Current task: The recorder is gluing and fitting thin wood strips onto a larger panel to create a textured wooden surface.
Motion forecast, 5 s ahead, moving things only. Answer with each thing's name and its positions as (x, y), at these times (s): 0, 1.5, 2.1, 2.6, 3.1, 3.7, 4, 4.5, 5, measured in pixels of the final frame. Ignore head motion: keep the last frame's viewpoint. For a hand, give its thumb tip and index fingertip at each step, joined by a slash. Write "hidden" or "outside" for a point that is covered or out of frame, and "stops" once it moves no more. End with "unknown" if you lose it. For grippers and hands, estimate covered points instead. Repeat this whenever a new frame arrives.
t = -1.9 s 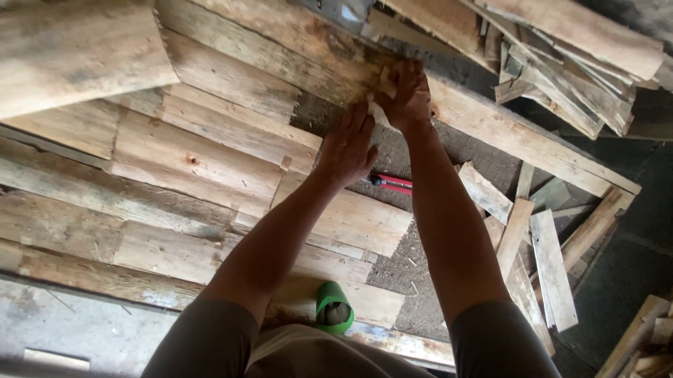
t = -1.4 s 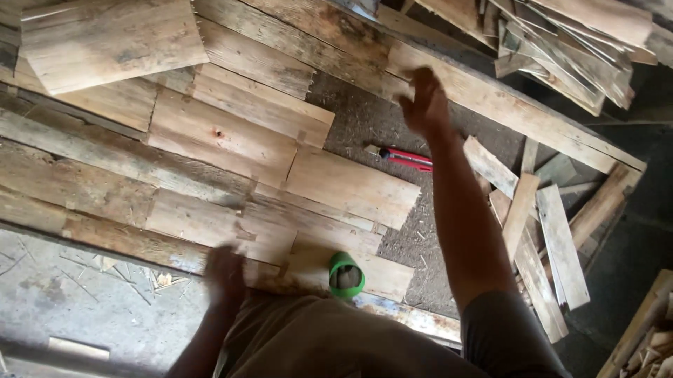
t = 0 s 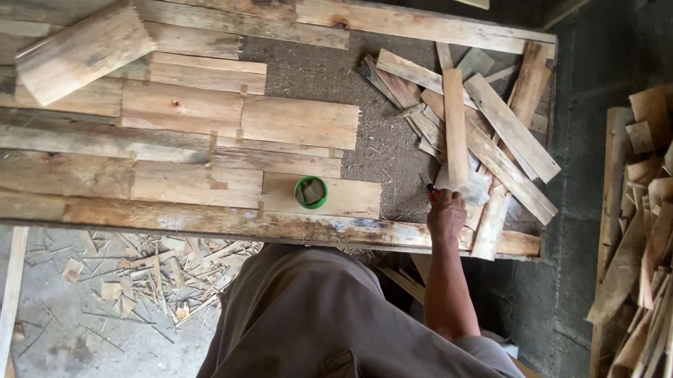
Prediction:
smooth tan wood strip: (455, 126) (393, 123) (287, 127) (293, 126) (311, 136) (319, 155) (316, 160) (319, 157) (324, 162)
left hand: (225, 293)/(247, 291) (210, 204)/(215, 203) (229, 133)/(225, 134) (233, 133)/(229, 134) (247, 127)/(248, 126) (259, 148)/(257, 146) (256, 153)/(254, 150) (257, 153)/(255, 151) (267, 154)/(262, 149)
right hand: (433, 195)/(442, 194) (422, 184)/(433, 162) (351, 143)/(377, 108) (383, 125)/(377, 114) (384, 143)/(382, 138) (400, 154)/(383, 154) (409, 167)/(389, 163) (416, 173)/(403, 167) (417, 173)/(404, 157)

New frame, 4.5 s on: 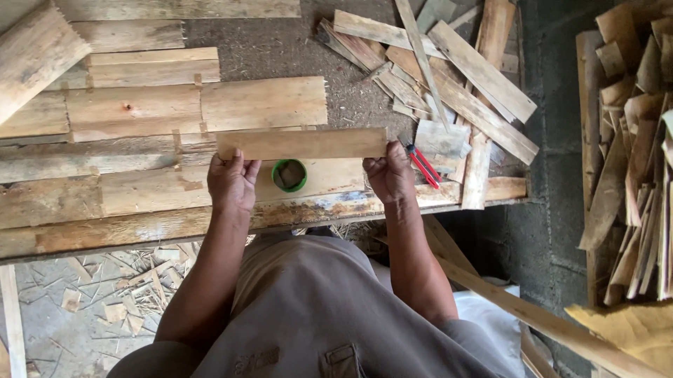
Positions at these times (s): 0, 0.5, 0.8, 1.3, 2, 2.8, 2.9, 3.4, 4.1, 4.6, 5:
smooth tan wood strip: (302, 144) (308, 149) (307, 153) (301, 139) (310, 79) (314, 86) (313, 86) (310, 81) (309, 82) stops
left hand: (238, 151)/(235, 149) (246, 150)/(240, 146) (249, 149)/(242, 142) (241, 144)/(237, 142) (225, 155)/(221, 151) (253, 126)/(245, 112) (263, 125)/(254, 105) (276, 118)/(257, 94) (269, 109)/(255, 87) stops
right hand: (402, 144)/(388, 140) (402, 144)/(387, 130) (391, 149)/(375, 145) (370, 136)/(370, 125) (364, 77)/(371, 66) (362, 80)/(368, 75) (361, 80)/(368, 75) (358, 82)/(366, 79) (357, 82)/(368, 80) (361, 77)/(367, 75) (357, 85)/(360, 74)

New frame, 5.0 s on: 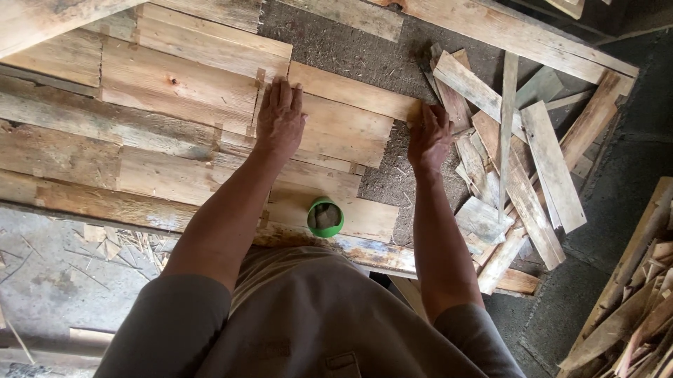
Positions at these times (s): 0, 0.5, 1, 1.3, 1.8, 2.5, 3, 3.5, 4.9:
smooth tan wood strip: (357, 92) (356, 93) (357, 93) (356, 93) (357, 90) (357, 88) (351, 85) (346, 86) (345, 71)
left hand: (307, 115)/(297, 82) (309, 115)/(296, 82) (308, 116)/(296, 84) (307, 116)/(303, 84) (307, 114)/(309, 84) (309, 111)/(310, 79) (298, 111)/(306, 80) (303, 106)/(314, 83) (322, 91)/(323, 78)
right hand: (416, 115)/(424, 102) (411, 116)/(421, 104) (409, 122)/(421, 103) (408, 120)/(421, 102) (406, 119)/(422, 98) (377, 118)/(397, 89) (358, 112)/(378, 83) (355, 112)/(376, 84) (413, 247)/(435, 237)

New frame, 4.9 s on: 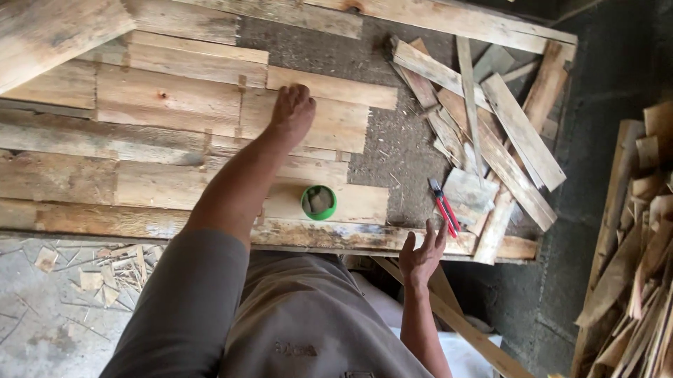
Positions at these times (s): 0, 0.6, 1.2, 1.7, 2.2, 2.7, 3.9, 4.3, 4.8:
small piece of brown paper tape: hidden hidden hidden hidden (195, 180) (227, 190) (306, 199) (325, 207) (321, 207)
left hand: (306, 109)/(305, 99) (244, 147)/(248, 141) (187, 228)/(186, 226) (201, 170)/(192, 167) (184, 175)/(182, 177) (210, 193)/(211, 194) (204, 174)/(205, 179) (201, 175)/(200, 176) (247, 199)/(247, 201)
right hand: (411, 234)/(429, 220) (418, 224)/(425, 213) (371, 210)/(373, 198) (367, 217)/(369, 208) (361, 219)/(362, 208) (270, 207)/(268, 201) (319, 198)/(316, 192) (337, 208)/(335, 203) (333, 206)/(331, 209)

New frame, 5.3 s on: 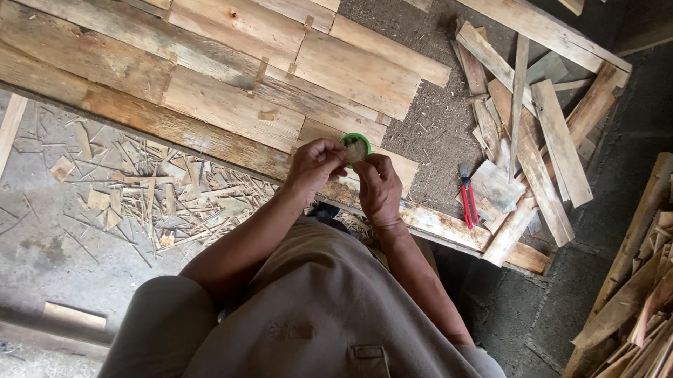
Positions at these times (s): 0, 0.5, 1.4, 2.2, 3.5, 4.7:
small piece of brown paper tape: (350, 153) (347, 155) (352, 150) (361, 150) hidden (341, 87)
left hand: (342, 152)/(341, 150) (339, 149)/(338, 145) (346, 146)/(329, 136) (343, 141)/(325, 137) (343, 140)/(338, 126) (312, 90)/(305, 81)
right hand: (355, 166)/(358, 163) (357, 171)/(357, 161) (359, 149)/(371, 143) (369, 151)/(385, 147) (360, 180)/(350, 142) (351, 80)/(353, 81)

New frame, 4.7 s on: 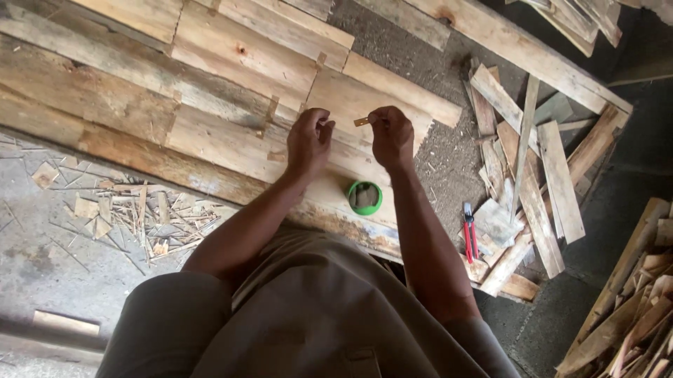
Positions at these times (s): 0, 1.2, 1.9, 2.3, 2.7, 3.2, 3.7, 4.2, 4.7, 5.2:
small piece of brown paper tape: (362, 122) (345, 77) (346, 83) (343, 83) (344, 84) (347, 81) (361, 69) stops
left hand: (332, 123)/(325, 112) (336, 105)/(334, 82) (335, 108)/(345, 84) (332, 106)/(343, 80) (330, 105)/(341, 74) (334, 107)/(335, 76) (340, 103)/(343, 70) (343, 100)/(348, 57) (338, 161)/(325, 127) (341, 178)/(329, 147)
right hand: (373, 116)/(375, 116) (350, 79)/(353, 77) (346, 82)/(351, 82) (346, 84)/(353, 78) (345, 81)/(359, 80) (344, 83)/(360, 72) (355, 89)/(368, 68) (459, 186)/(473, 178) (534, 221)/(556, 215) (530, 210)/(546, 195)

